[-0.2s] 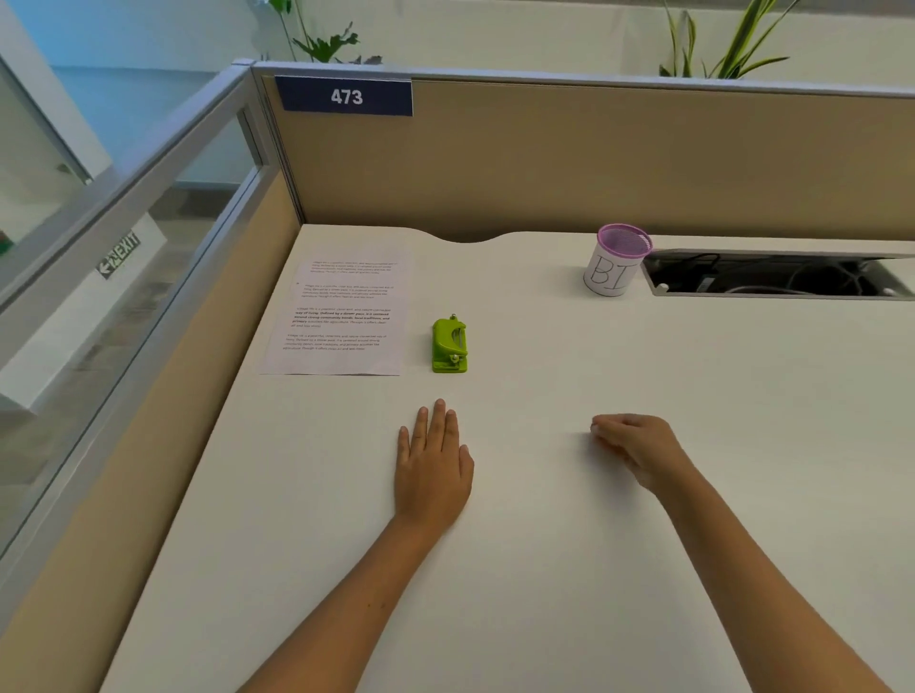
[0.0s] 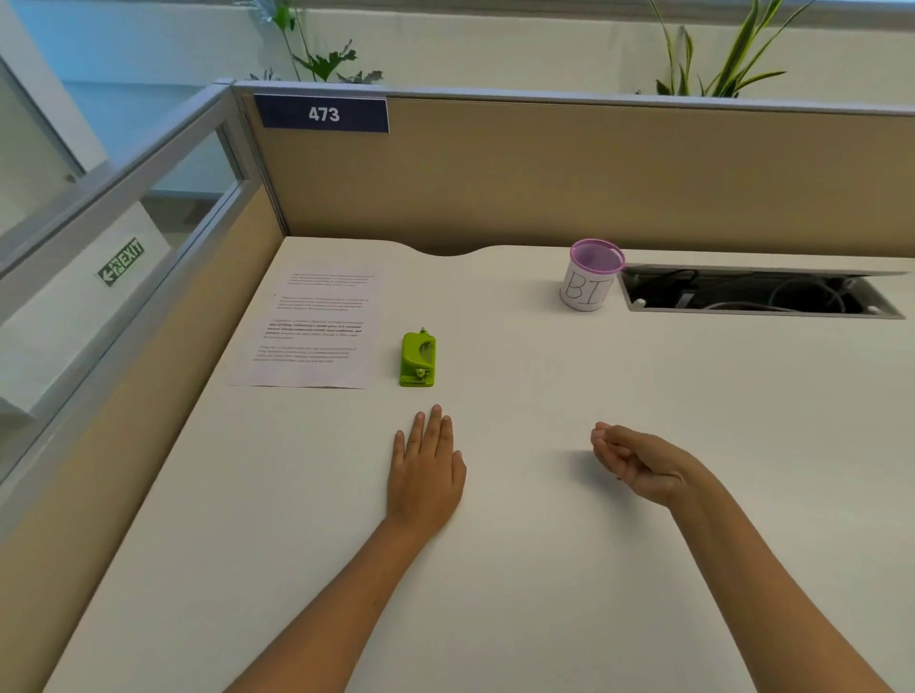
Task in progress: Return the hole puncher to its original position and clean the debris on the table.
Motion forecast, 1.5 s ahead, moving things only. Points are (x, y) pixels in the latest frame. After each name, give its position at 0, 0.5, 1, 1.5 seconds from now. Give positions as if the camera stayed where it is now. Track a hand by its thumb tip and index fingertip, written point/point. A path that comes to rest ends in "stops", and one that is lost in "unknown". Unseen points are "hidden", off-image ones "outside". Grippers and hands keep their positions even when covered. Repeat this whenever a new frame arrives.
tiny paper scraps: (596, 427) (656, 327) (611, 234) (598, 250)
left hand: (454, 450)/(443, 413) (502, 418)/(485, 389) (503, 398)/(489, 375) (502, 401)/(488, 378)
right hand: (598, 436)/(593, 431) (656, 332)/(651, 329) (622, 230)/(615, 234) (607, 241)/(599, 243)

